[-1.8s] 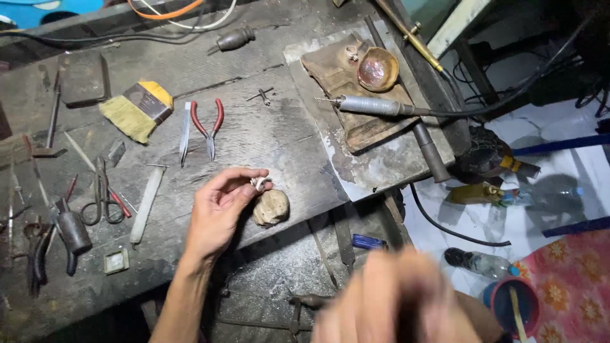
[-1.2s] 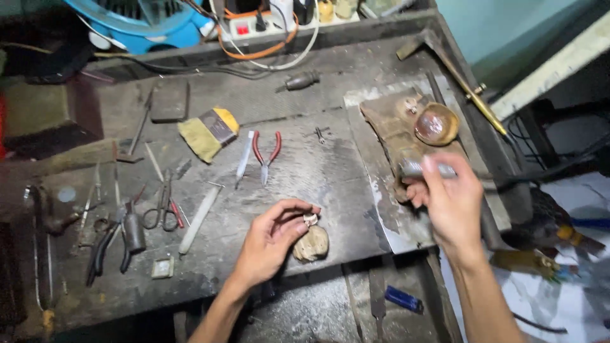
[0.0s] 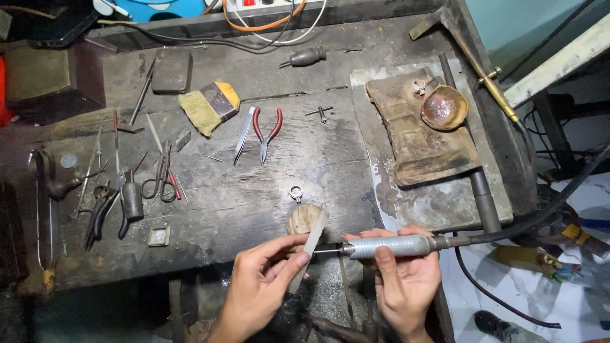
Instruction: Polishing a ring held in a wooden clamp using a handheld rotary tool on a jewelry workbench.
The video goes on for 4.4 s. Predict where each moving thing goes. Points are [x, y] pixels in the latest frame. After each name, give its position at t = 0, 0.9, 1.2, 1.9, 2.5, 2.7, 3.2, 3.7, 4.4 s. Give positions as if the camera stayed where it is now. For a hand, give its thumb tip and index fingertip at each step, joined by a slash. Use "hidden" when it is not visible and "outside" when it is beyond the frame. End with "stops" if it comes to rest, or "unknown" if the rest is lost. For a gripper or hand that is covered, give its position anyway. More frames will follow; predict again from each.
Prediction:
small silver ring: [296, 194] [307, 202] stops
grey rotary tool handpiece: [391, 248] [388, 205] [384, 211] [374, 218] [373, 218] [373, 219] [372, 216] stops
white wax candle: [308, 250] [211, 185] stops
left hand: [307, 259]/[310, 239] [302, 205]/[309, 192] [304, 210]/[308, 204] [307, 203]/[301, 207] stops
right hand: [378, 250]/[398, 236] [382, 202]/[403, 192] [374, 210]/[401, 203] [353, 220]/[392, 213] [353, 219]/[390, 214] [352, 219]/[391, 214] [351, 216]/[389, 211] [337, 221]/[361, 207] [333, 217]/[353, 205]

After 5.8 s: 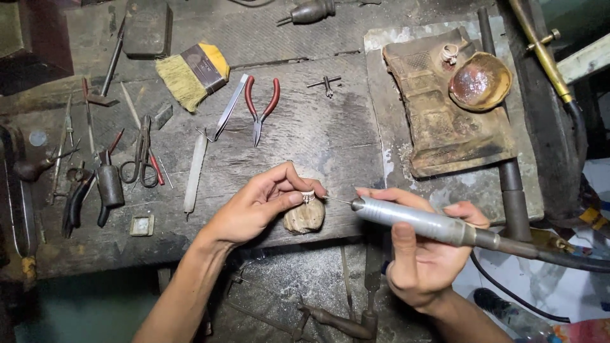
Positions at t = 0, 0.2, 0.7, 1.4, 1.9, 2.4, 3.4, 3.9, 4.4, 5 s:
grey rotary tool handpiece: [415, 222] [411, 221] [388, 225] [371, 223] [370, 224] [372, 224] [380, 223] [371, 223] [373, 223] [390, 226]
right hand: [401, 224]/[442, 221] [401, 228]/[438, 227] [370, 228]/[405, 220] [344, 227]/[368, 208] [339, 226]/[363, 206] [339, 227]/[362, 207] [352, 225]/[377, 209] [337, 225]/[362, 207] [339, 224]/[364, 206] [357, 225]/[384, 210]

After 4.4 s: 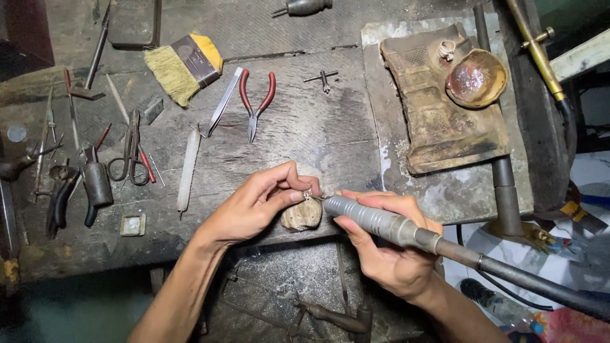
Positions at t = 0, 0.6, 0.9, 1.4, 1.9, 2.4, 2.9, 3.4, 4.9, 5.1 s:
grey rotary tool handpiece: [374, 220] [390, 223] [380, 219] [372, 220] [372, 220] [388, 218] [375, 218] [372, 218] [386, 222] [384, 219]
right hand: [339, 222]/[365, 203] [357, 223]/[385, 207] [352, 219]/[378, 204] [337, 221]/[362, 203] [339, 219]/[362, 203] [361, 216]/[386, 202] [344, 217]/[371, 201] [336, 215]/[363, 199] [354, 218]/[378, 204] [353, 216]/[377, 203]

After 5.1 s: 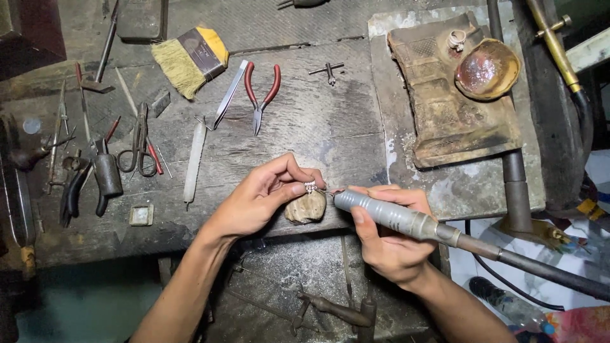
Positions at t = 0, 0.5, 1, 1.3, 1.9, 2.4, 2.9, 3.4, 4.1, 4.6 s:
small silver ring: [310, 186] [310, 187] [310, 186] [311, 186] [294, 170] [293, 171] [296, 179] [296, 177] [309, 185] [311, 187]
grey rotary tool handpiece: [387, 213] [386, 214] [378, 214] [370, 223] [412, 204] [410, 193] [409, 190] [403, 188] [395, 203] [389, 209]
left hand: [305, 185]/[298, 188] [305, 186]/[297, 188] [306, 186]/[300, 189] [307, 186]/[300, 190] [289, 170]/[295, 159] [284, 164]/[295, 160] [291, 169]/[300, 169] [292, 168]/[297, 172] [304, 192]/[311, 181] [306, 188]/[303, 191]
right hand: [356, 210]/[380, 197] [354, 210]/[378, 198] [343, 213]/[368, 195] [338, 217]/[361, 202] [389, 198]/[408, 188] [385, 190]/[411, 181] [382, 187]/[419, 176] [382, 184]/[420, 176] [380, 208]/[410, 197] [369, 207]/[405, 198]

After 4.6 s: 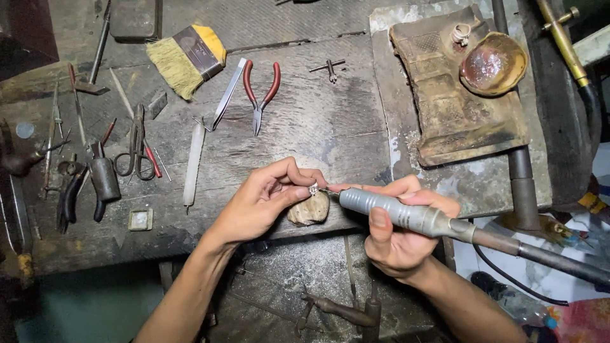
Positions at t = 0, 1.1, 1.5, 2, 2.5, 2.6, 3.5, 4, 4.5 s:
grey rotary tool handpiece: [396, 212] [381, 217] [381, 214] [380, 217] [381, 216] [380, 215] [403, 218] [389, 213] [380, 215]
right hand: [374, 209]/[412, 199] [353, 212]/[380, 198] [347, 209]/[359, 195] [341, 211]/[357, 194] [343, 209]/[357, 194] [344, 209]/[358, 194] [369, 208]/[385, 197] [355, 204]/[368, 194] [339, 208]/[353, 193]

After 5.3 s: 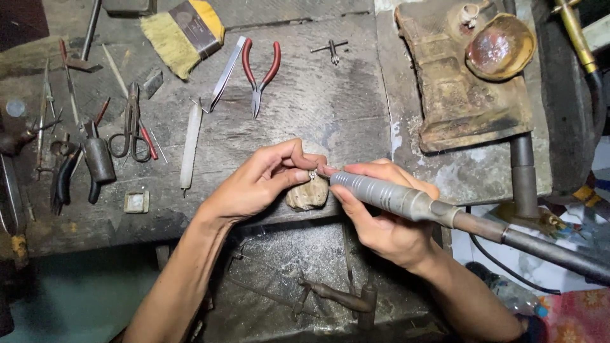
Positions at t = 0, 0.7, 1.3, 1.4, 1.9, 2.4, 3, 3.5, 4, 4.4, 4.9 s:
grey rotary tool handpiece: [382, 194] [435, 180] [394, 198] [392, 197] [382, 195] [385, 193] [392, 195] [387, 195] [384, 197] [387, 194] [394, 197]
left hand: [309, 175]/[312, 174] [311, 171]/[308, 171] [311, 172]/[304, 172] [311, 173]/[304, 172] [310, 172]/[306, 175] [310, 172]/[305, 174] [310, 172]/[302, 173] [310, 172]/[300, 172] [310, 171]/[299, 174] [309, 172]/[303, 173] [307, 171]/[311, 166]
right hand: [336, 185]/[349, 171] [405, 182]/[443, 168] [363, 195]/[386, 179] [361, 195]/[384, 179] [342, 188]/[356, 167] [338, 187]/[349, 168] [349, 188]/[358, 171] [346, 189]/[359, 171] [337, 189]/[347, 167] [338, 189]/[348, 168] [353, 188]/[365, 170]

